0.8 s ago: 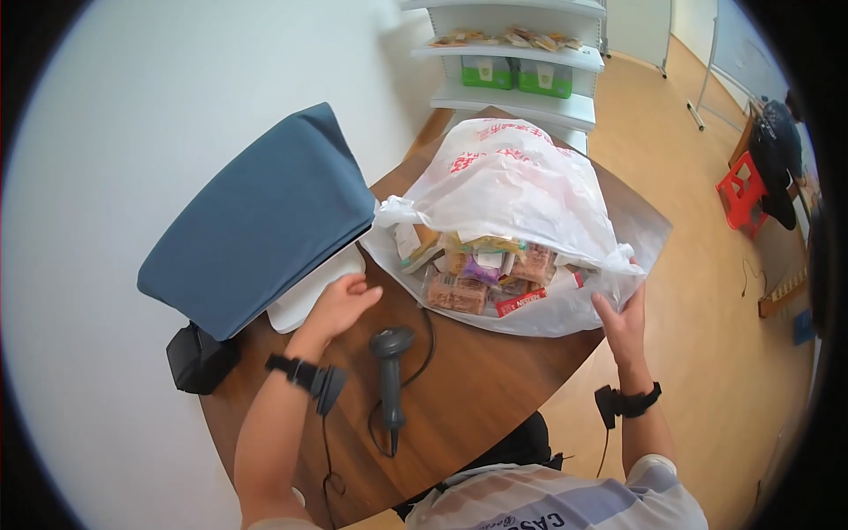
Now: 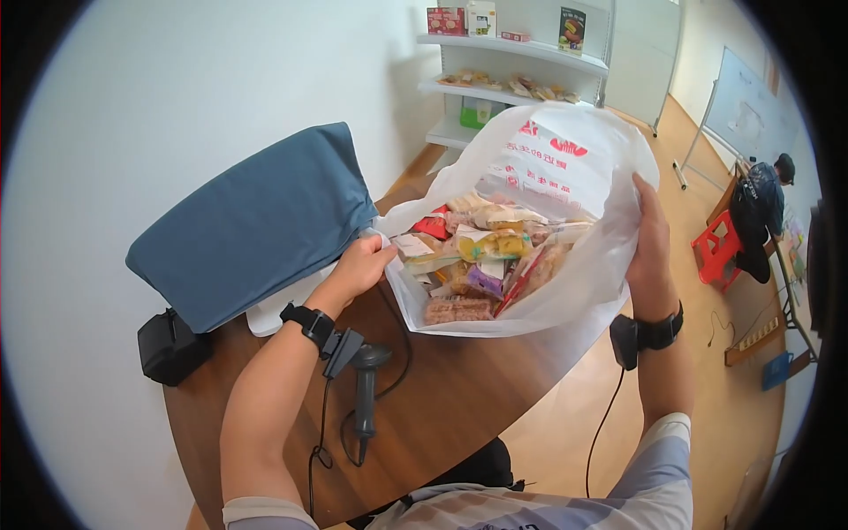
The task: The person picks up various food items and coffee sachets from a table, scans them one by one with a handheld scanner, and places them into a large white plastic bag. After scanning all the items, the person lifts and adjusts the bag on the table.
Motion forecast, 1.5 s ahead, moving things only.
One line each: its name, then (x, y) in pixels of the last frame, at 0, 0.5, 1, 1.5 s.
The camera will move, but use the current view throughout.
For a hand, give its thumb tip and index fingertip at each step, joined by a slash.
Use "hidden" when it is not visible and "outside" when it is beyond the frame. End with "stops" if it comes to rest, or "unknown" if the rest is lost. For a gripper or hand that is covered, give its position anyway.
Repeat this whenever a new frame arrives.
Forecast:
large white plastic bag of snacks: (519, 228) (509, 148) (474, 202) (171, 368)
left hand: (395, 249)/(394, 259) (361, 131)/(368, 144) (122, 148)/(155, 125) (47, 390)/(54, 381)
right hand: (638, 176)/(618, 173) (656, 33)/(641, 37) (668, 13)/(643, 4) (88, 117)/(128, 119)

